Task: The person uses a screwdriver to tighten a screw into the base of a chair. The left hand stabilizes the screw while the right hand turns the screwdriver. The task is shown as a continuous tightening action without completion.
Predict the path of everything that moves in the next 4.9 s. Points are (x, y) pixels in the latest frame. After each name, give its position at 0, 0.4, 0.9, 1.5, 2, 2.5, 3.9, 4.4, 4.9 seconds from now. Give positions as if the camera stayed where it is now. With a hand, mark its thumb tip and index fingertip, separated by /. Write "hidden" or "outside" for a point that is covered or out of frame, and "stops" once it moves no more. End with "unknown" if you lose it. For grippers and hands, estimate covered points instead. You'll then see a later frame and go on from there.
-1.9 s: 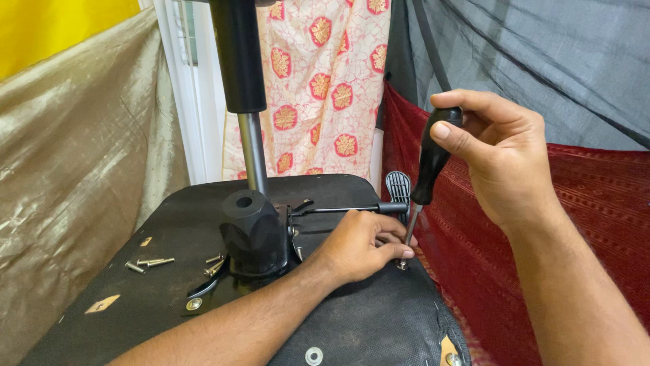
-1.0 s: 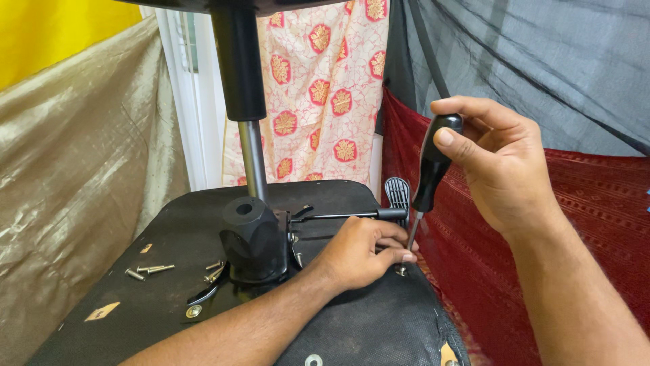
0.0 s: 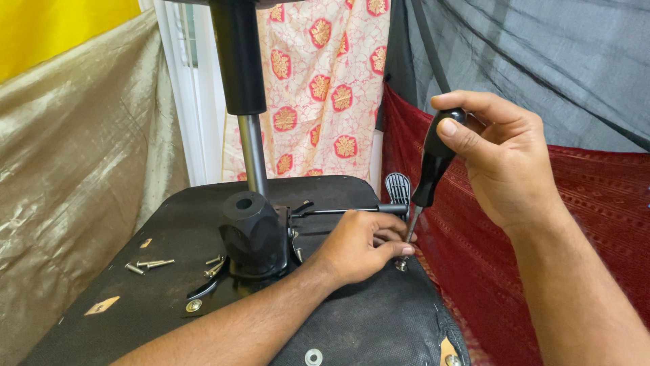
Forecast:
right hand: (444, 129)/(438, 103) (464, 115)/(441, 95) (441, 129)/(439, 100) (460, 120)/(442, 98) (446, 127)/(439, 100) (440, 126)/(425, 100) (451, 121)/(439, 103) (459, 117)/(438, 100) (456, 119)/(437, 103)

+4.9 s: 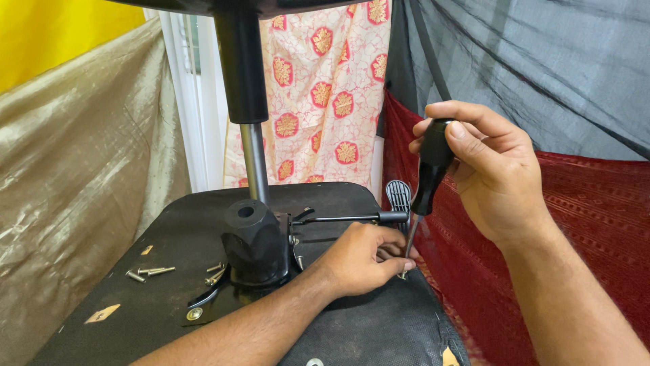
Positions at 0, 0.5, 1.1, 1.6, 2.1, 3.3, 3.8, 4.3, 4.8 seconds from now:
right hand: (455, 129)/(437, 112) (467, 124)/(443, 113) (464, 129)/(443, 113) (456, 131)/(445, 114) (470, 121)/(447, 110) (455, 130)/(436, 112) (451, 132)/(439, 112) (465, 125)/(442, 113) (461, 131)/(445, 114)

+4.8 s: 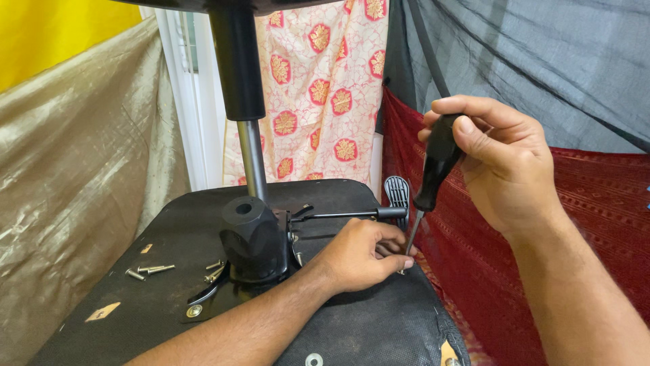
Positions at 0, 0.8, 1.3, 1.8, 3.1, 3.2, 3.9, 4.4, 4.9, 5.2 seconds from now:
right hand: (460, 125)/(444, 108) (465, 120)/(441, 104) (472, 120)/(450, 105) (451, 127)/(443, 104) (450, 126)/(441, 103) (450, 124)/(440, 100) (469, 118)/(448, 107) (467, 116)/(445, 113) (471, 115)/(449, 110) (482, 109)/(444, 108)

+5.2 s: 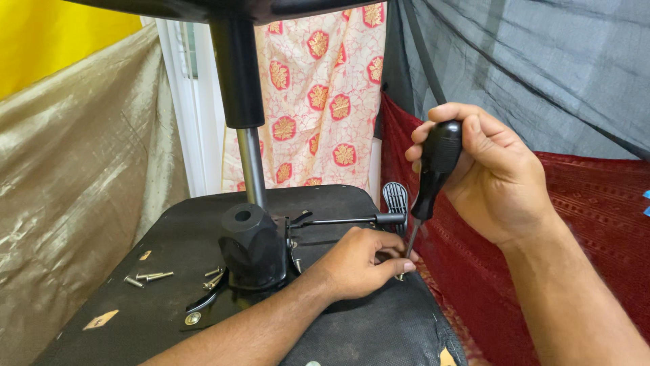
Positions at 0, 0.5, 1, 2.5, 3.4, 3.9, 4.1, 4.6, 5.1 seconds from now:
left hand: (408, 266)/(411, 263) (409, 267)/(410, 260) (408, 265)/(406, 257) (405, 256)/(417, 250) (405, 257)/(412, 246) (402, 259)/(413, 237) (405, 260)/(419, 240) (406, 259)/(413, 246) (409, 259)/(418, 249)
right hand: (477, 118)/(440, 117) (452, 135)/(435, 116) (433, 138)/(427, 115) (451, 126)/(429, 104) (442, 132)/(429, 108) (456, 126)/(435, 103) (468, 116)/(436, 100) (453, 135)/(441, 112) (470, 121)/(440, 108)

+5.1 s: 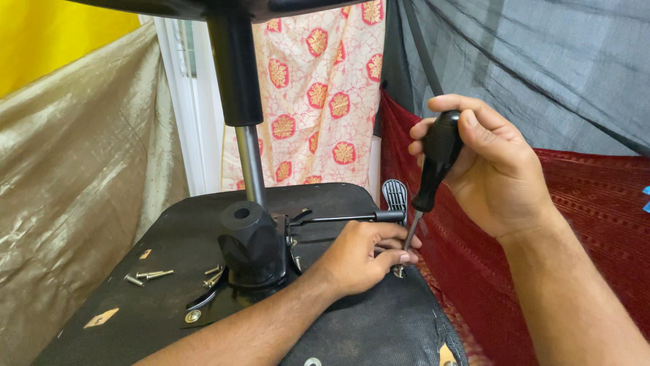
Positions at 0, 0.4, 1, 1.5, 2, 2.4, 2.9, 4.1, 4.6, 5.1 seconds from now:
left hand: (407, 256)/(416, 246) (407, 257)/(410, 245) (407, 256)/(411, 248) (407, 258)/(417, 250) (404, 258)/(411, 253) (403, 266)/(413, 256) (403, 268)/(412, 258) stops
right hand: (468, 116)/(438, 104) (449, 123)/(432, 101) (438, 124)/(432, 101) (454, 118)/(431, 98) (440, 129)/(436, 104) (446, 128)/(432, 100) (432, 134)/(431, 101) (454, 127)/(445, 106) (470, 116)/(443, 102) (470, 111)/(437, 102)

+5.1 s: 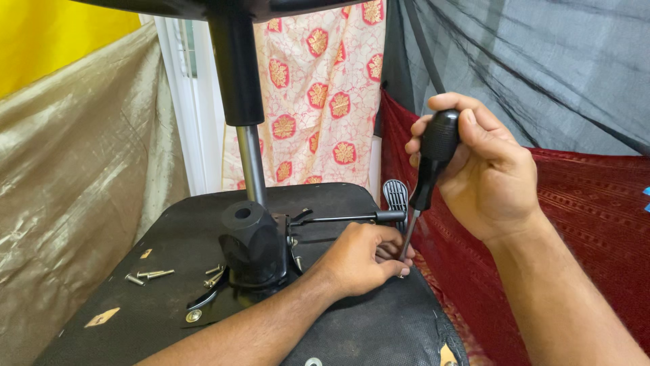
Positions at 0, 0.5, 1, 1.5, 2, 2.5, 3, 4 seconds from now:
right hand: (471, 111)/(437, 102) (454, 123)/(434, 105) (444, 125)/(433, 107) (455, 121)/(435, 105) (468, 114)/(438, 102) (458, 120)/(434, 97) (442, 125)/(432, 104) (434, 125)/(429, 103)

